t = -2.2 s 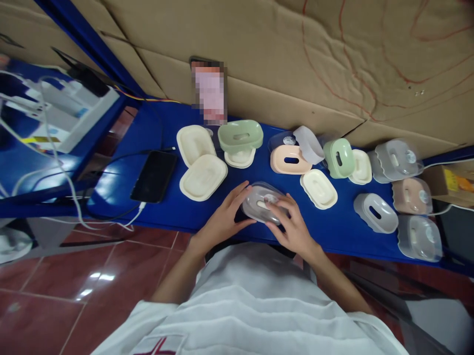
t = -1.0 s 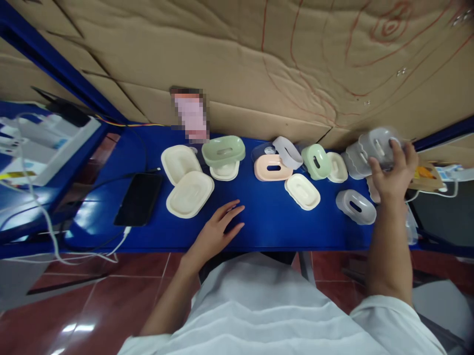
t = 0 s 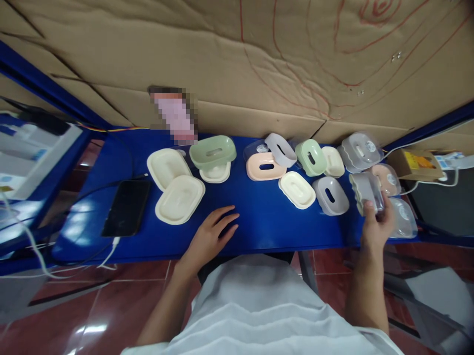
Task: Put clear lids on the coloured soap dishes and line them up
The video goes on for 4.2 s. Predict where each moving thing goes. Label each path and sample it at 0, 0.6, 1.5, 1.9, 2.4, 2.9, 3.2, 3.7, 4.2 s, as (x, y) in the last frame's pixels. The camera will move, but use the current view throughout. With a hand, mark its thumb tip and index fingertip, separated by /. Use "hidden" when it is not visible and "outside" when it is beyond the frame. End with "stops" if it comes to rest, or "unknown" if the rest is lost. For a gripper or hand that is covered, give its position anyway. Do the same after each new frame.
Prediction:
lavender slotted soap dish insert: (331, 195) (325, 195) (265, 211) (262, 220) (262, 222) (249, 225) (229, 227) (220, 227) (219, 224)
cream soap dish base: (297, 189) (297, 189) (268, 226) (267, 232) (271, 234) (260, 219) (244, 217) (240, 218) hidden
clear lid with sticker: (255, 149) (255, 149) (255, 149) (255, 149) (255, 149) (255, 149) (255, 149) (254, 154) (232, 217)
peach slotted soap dish insert: (266, 167) (266, 167) (266, 167) (266, 167) (266, 167) (266, 167) (256, 173) (263, 185) (263, 185)
left hand: (235, 227)/(240, 216) (236, 226)/(240, 217) (262, 239)/(275, 227) (256, 235)/(263, 225) (258, 236)/(267, 230) (249, 236)/(257, 229) (237, 236)/(243, 227) (232, 236)/(239, 228) (235, 233)/(220, 205)
right hand: (363, 203)/(379, 193) (325, 206)/(331, 191) (269, 236)/(266, 221) (274, 239)/(269, 229) (276, 242)/(272, 228) (272, 217)/(264, 202) (254, 155)/(250, 148) (263, 166)/(247, 143) (238, 238)/(232, 207)

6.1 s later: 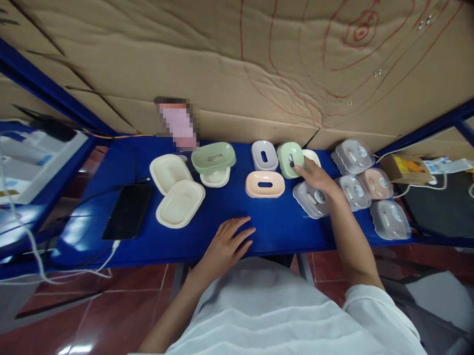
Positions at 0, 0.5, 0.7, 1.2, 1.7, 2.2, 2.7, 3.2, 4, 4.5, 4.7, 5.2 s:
lavender slotted soap dish insert: (311, 199) (318, 199) (323, 194) (322, 164) (314, 168) stops
clear lid with sticker: (313, 197) (319, 197) (324, 192) (322, 162) (313, 166) stops
peach slotted soap dish insert: (265, 184) (265, 184) (258, 192) (248, 209) (239, 205) (240, 213) (226, 215) (239, 220) (238, 215) (236, 214) (235, 213) (239, 221)
cream soap dish base: (312, 158) (312, 158) (312, 158) (312, 158) (312, 158) (312, 158) (292, 174) (249, 235) (234, 220) (228, 215) hidden hidden
clear lid with sticker: hidden hidden hidden hidden (273, 157) (273, 157) (273, 157) (273, 157) (274, 157) (246, 206) (238, 210) (240, 219)
green slotted soap dish insert: (287, 163) (278, 163) (278, 163) (278, 163) (279, 188) (273, 194) stops
left hand: (249, 240)/(255, 231) (248, 229)/(256, 214) (252, 222)/(258, 206) (239, 233)/(247, 220) (230, 221)/(236, 213) (235, 228)/(240, 221) (220, 233)/(224, 226) (232, 236)/(239, 229) (233, 231)/(238, 224) (232, 230)/(224, 203) (231, 229)/(225, 203) (229, 237)/(227, 214)

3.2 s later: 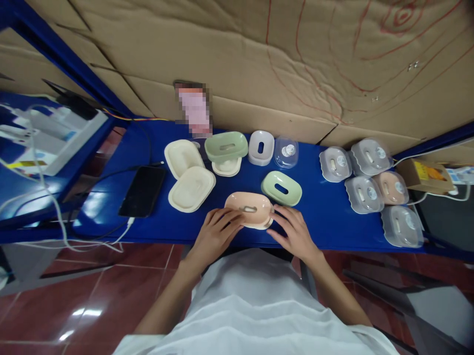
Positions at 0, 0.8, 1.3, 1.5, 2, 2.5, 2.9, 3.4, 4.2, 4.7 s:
peach slotted soap dish insert: (248, 209) (248, 204) (247, 204) (245, 203) (248, 211) (339, 169) (343, 156) stops
cream soap dish base: (261, 223) (246, 208) (240, 199) hidden hidden hidden hidden hidden hidden hidden
clear lid with sticker: (287, 152) (286, 151) (255, 197) (247, 200) (248, 209) (340, 167) (345, 154) stops
green slotted soap dish insert: (281, 188) (281, 188) (281, 188) (281, 188) (281, 188) (281, 188) (281, 188) (294, 185) (260, 200) (250, 199)
cream soap dish base: (192, 189) (192, 189) (192, 189) (192, 189) (192, 189) (192, 189) (204, 197) (258, 206) (260, 201) (251, 201)
left hand: (240, 225)/(247, 218) (241, 220)/(246, 214) (239, 219)/(235, 192) (239, 218)/(235, 191) (236, 225)/(235, 203) (204, 210)/(199, 193) (203, 221)/(204, 213) (242, 222)/(249, 216) (243, 216)/(251, 209) (238, 216)/(241, 207)
right hand: (270, 230)/(265, 216) (282, 163)/(294, 154) (269, 217)/(262, 197) (259, 222)/(248, 208) (256, 234)/(244, 219) (328, 189)/(343, 172) (320, 178)/(335, 159) (299, 204)/(290, 190) (267, 220)/(251, 215) (280, 165)/(291, 153)

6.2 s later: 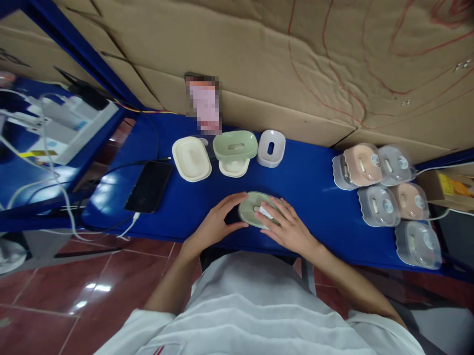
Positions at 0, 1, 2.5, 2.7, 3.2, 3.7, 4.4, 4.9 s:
green slotted soap dish insert: (258, 210) (313, 172) stops
clear lid with sticker: (260, 209) (315, 171) stops
lavender slotted soap dish insert: (271, 148) (271, 147) (256, 212) (257, 211) (255, 204) (255, 206) (265, 204) (266, 207)
cream soap dish base: (233, 168) (237, 177) (256, 212) (257, 211) (256, 204) (255, 206) (265, 204) hidden
clear lid with sticker: hidden hidden (239, 144) (239, 144) (239, 144) (239, 144) (253, 156) (266, 202)
cream soap dish base: (192, 159) (192, 159) (189, 160) (199, 164) (220, 190) (214, 190) stops
left hand: (248, 223)/(249, 197) (246, 200)/(247, 182) (219, 193)/(215, 175) (217, 189)/(208, 180) (214, 209)/(210, 207) (218, 194)/(222, 179) (252, 172)/(250, 158) (254, 218)/(271, 206)
right hand: (264, 230)/(253, 214) (264, 180)/(262, 160) (267, 233)/(259, 219) (267, 231)/(258, 218) (267, 223)/(260, 210) (265, 224)/(261, 211) (272, 225)/(269, 211) (273, 226)/(277, 204)

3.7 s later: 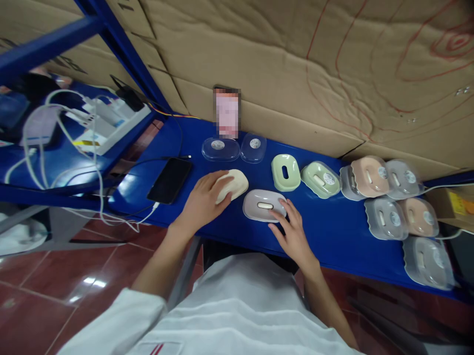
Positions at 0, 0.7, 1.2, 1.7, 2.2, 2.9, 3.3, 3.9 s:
lavender slotted soap dish insert: (264, 206) (274, 205) (275, 207) (272, 208) (320, 211) (298, 178) (298, 178) (294, 176)
clear lid with sticker: (253, 148) (266, 159) (276, 202) (273, 205) (322, 210) (277, 166) (277, 166) (276, 158)
green slotted soap dish insert: (286, 173) (286, 173) (286, 173) (286, 173) (288, 182) (284, 206) (284, 206) (290, 207)
left hand: (232, 191)/(236, 178) (264, 174)/(263, 161) (263, 217)/(280, 206) (260, 222)/(275, 208) (278, 204)/(291, 199) (227, 205)/(225, 191) (241, 197)/(243, 185) (272, 171)/(275, 156)
right hand: (273, 225)/(270, 211) (279, 226)/(277, 212) (280, 227)/(286, 205) (282, 228)/(282, 211) (321, 233)/(330, 218) (284, 223)/(290, 201) (282, 223)/(283, 208) (300, 195)/(299, 184)

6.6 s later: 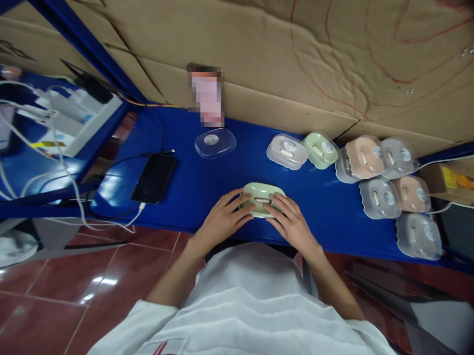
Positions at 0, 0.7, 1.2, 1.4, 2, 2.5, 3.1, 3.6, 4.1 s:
green slotted soap dish insert: (263, 199) (263, 200) (262, 201) (263, 200) (263, 200) (262, 194) (260, 195) (259, 196) (258, 163)
cream soap dish base: (261, 209) (261, 200) (262, 200) hidden hidden hidden hidden hidden hidden
clear lid with sticker: (216, 144) (219, 147) (262, 191) (262, 195) (262, 196) (261, 188) (261, 183) (260, 182) (259, 153)
left hand: (249, 215)/(255, 208) (215, 160)/(213, 147) (247, 206)/(250, 195) (250, 212)/(254, 201) (248, 214)/(253, 206) (249, 206)/(252, 198) (245, 208)/(250, 195) (249, 209)/(252, 192) (252, 172)/(251, 161)
right hand: (269, 220)/(262, 207) (272, 218)/(271, 198) (272, 217)/(280, 193) (275, 217)/(277, 199) (277, 218)/(272, 203) (274, 214)/(282, 192) (274, 214)/(282, 191) (275, 215)/(282, 191) (281, 166)/(286, 145)

